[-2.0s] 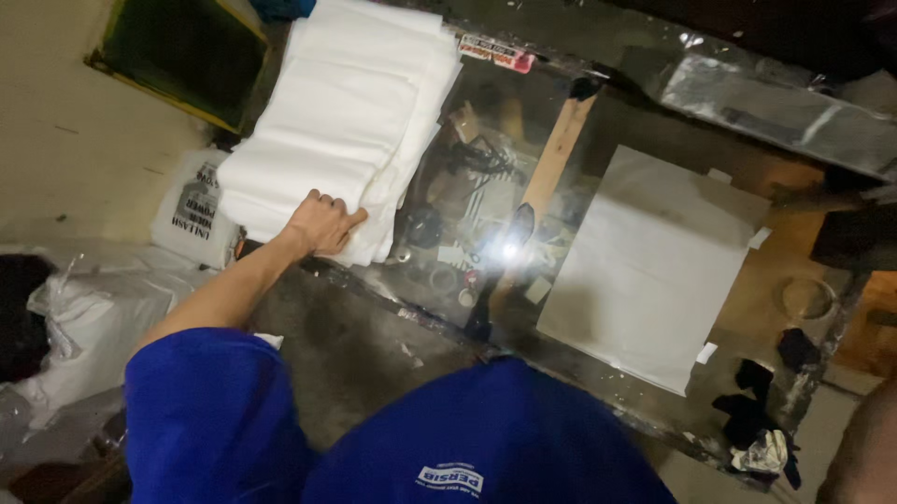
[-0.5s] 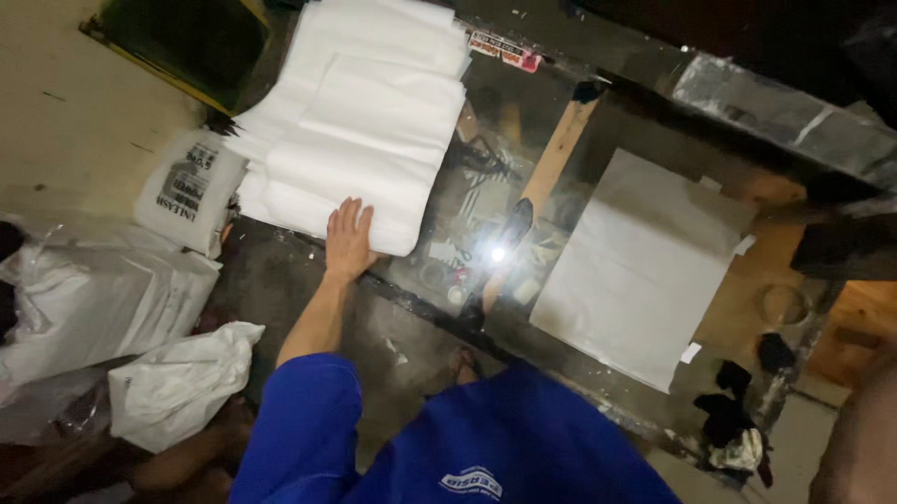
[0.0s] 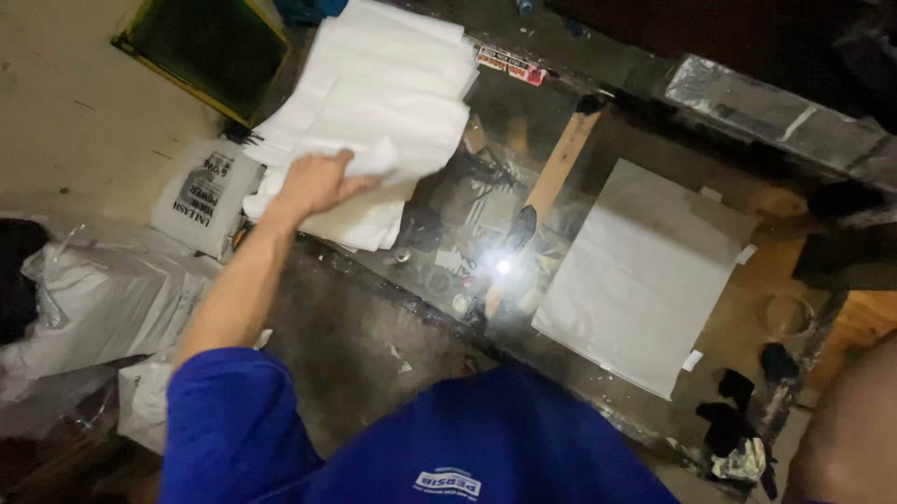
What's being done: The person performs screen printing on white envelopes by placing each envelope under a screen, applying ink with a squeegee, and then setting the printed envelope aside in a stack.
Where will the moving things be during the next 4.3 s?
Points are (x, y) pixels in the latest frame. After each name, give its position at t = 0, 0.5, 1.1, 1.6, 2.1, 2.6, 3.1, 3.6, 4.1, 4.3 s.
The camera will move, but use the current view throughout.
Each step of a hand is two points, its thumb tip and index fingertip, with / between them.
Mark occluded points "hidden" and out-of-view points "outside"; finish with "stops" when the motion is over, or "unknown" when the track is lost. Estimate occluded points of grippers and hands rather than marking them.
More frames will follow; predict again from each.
bundle of white envelopes: (376, 137) (512, 292) (726, 291) (652, 276) (641, 278) (640, 280) (635, 273) (642, 272) (647, 269) (640, 274)
hinged screen printing frame: hidden (821, 146) (885, 95) hidden hidden hidden (884, 119) (875, 126) (862, 126) (867, 131)
left hand: (378, 187)/(351, 169) (451, 154)/(477, 153) (636, 253)/(628, 244) (567, 301)/(560, 322) (565, 308)/(555, 324) (570, 302)/(501, 303) (625, 207)/(600, 179) (585, 279)/(547, 263) (582, 282)/(554, 259) (600, 239)/(564, 221)

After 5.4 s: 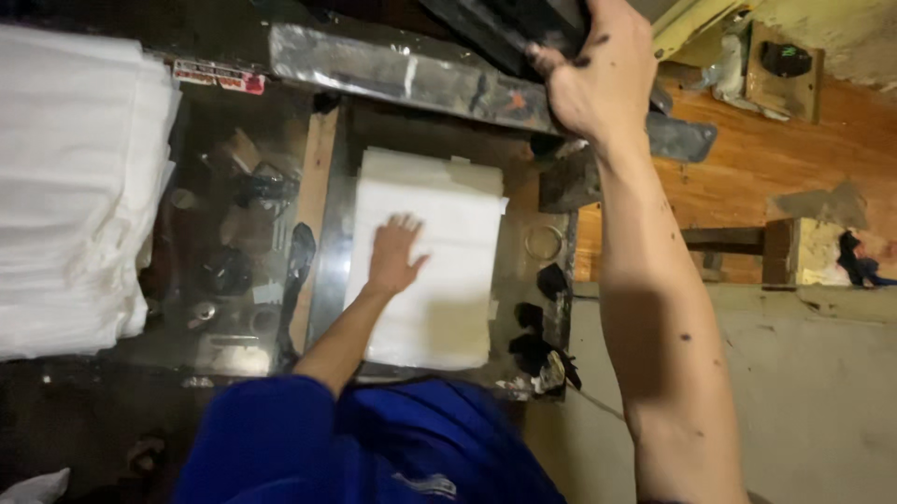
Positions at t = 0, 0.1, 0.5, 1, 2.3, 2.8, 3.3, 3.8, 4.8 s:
bundle of white envelopes: (425, 259) (425, 261) (414, 276) (409, 287) (369, 342) stops
hinged screen printing frame: (491, 95) (489, 91) (477, 119) (453, 185) (422, 212) (411, 205) (413, 220) (413, 201) (411, 205)
black ink-stained squeegee: (533, 31) (531, 36) (510, 61) (489, 136) (434, 288) (428, 279) (438, 184) (480, 220) (472, 233)
white envelope with black print: hidden hidden hidden hidden hidden hidden hidden (406, 307) (177, 290)
left hand: (425, 257)/(412, 226) (393, 262)/(350, 245) (377, 331)/(340, 323) (368, 247)/(350, 234) (355, 338)/(337, 317) (339, 321)/(313, 306) (352, 331)/(331, 318) (364, 295)/(347, 265) (268, 318)/(253, 288)
right hand: (535, 49)/outside (535, 38)/outside (514, 71)/(533, 21) (497, 160)/(523, 119) (442, 294)/(436, 256) (438, 279)/(431, 247) (449, 205)/(440, 177) (490, 254)/(509, 216) (484, 256)/(492, 220)

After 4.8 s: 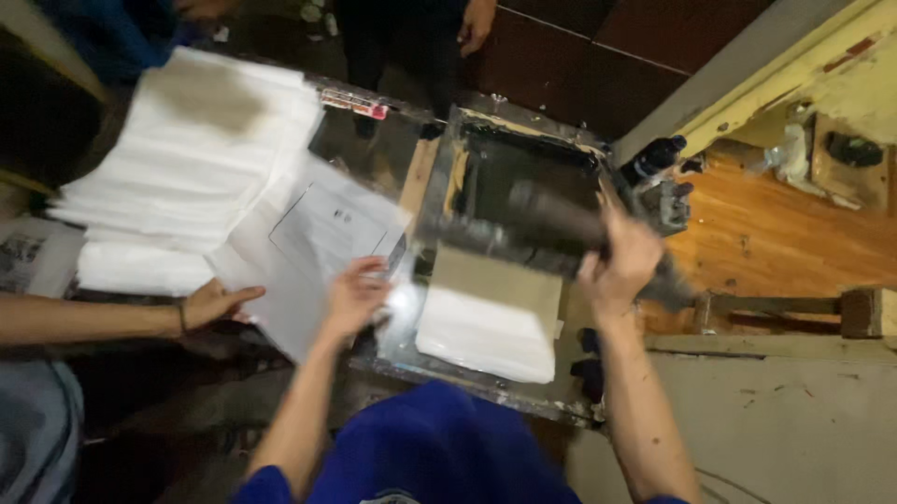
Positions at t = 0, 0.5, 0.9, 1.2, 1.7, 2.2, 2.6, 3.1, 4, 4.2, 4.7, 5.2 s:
hinged screen printing frame: (533, 196) (507, 225) (493, 229) (505, 229) (525, 205) (577, 134) (592, 137) (602, 127) (595, 127) (600, 123) (606, 107) (599, 131)
black ink-stained squeegee: (582, 224) (497, 308) (521, 172) (519, 229) (587, 204) (642, 67) (652, 62) (646, 57) (645, 57) (648, 50) (652, 38) (648, 63)
white envelope with black print: (311, 255) (154, 382) hidden hidden hidden hidden hidden hidden hidden hidden hidden hidden
white envelope with black print: hidden hidden hidden hidden (494, 277) (494, 277) (494, 277) (494, 277) (496, 279) (496, 278) (261, 193) (213, 202)
left hand: (382, 287)/(374, 261) (399, 289)/(407, 302) (393, 290)/(405, 313) (399, 275)/(396, 292) (435, 248)/(428, 234) (419, 298)/(413, 296) (437, 310)/(434, 297) (446, 310)/(440, 305) (457, 307)/(463, 285) (451, 299)/(480, 267) (99, 196)/(171, 170) outside
right hand: (589, 245)/(602, 213) (511, 326)/(509, 292) (527, 183)/(528, 165) (526, 247)/(522, 217) (594, 235)/(608, 217) (653, 126)/(675, 83) (662, 118)/(684, 83) (665, 103)/(691, 49) (663, 102)/(680, 55) (664, 91)/(701, 36) (670, 79)/(693, 27) (657, 114)/(677, 76)

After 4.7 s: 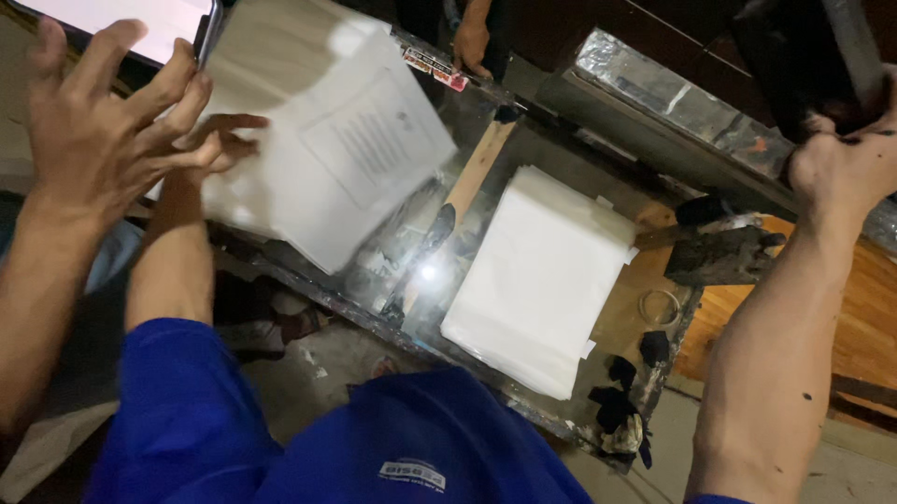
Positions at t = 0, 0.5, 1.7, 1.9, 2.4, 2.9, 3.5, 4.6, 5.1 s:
hinged screen printing frame: (729, 137) (715, 164) (637, 190) (639, 187) (627, 188) (623, 191) (624, 190) (588, 209) (556, 232)
black ink-stained squeegee: (813, 70) (801, 100) (735, 178) (734, 178) (720, 187) (717, 192) (716, 193) (653, 254) (609, 183)
white envelope with black print: (336, 154) (301, 151) stops
left hand: (187, 129)/(256, 113) (80, 46)/(107, 58) (65, 12)/(147, 11) (73, 19)/(155, 18) (26, 17)/(77, 25) (34, 14)/(82, 9) (40, 29)/(79, 38) (95, 50)/(136, 49) (469, 320)/(449, 295)
right hand: (818, 122)/(873, 67) (793, 161)/(835, 123) (728, 235)/(764, 191) (734, 232)/(768, 186) (723, 240)/(756, 193) (715, 243)/(749, 198) (718, 243)/(749, 196) (654, 286)/(671, 263) (610, 202)/(625, 177)

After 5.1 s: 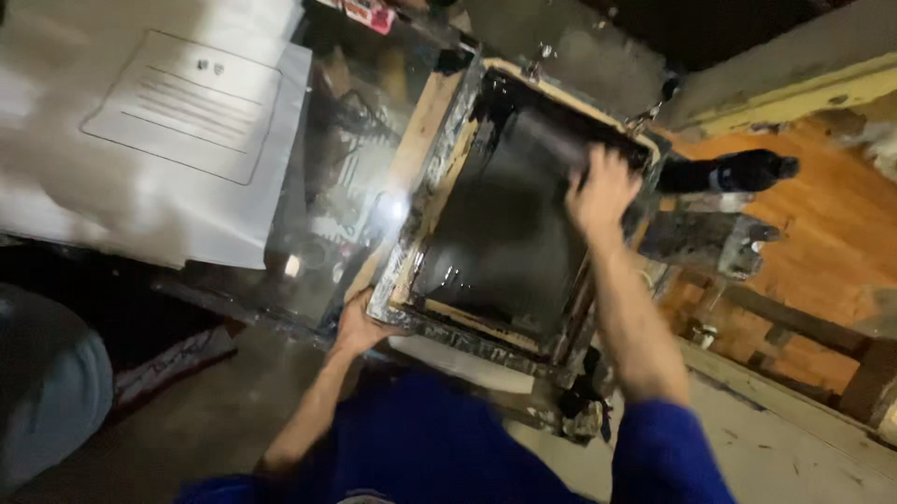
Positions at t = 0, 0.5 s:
black ink-stained squeegee: (575, 157) (513, 270)
right hand: (576, 181)/(595, 150) (512, 270)/(524, 241)

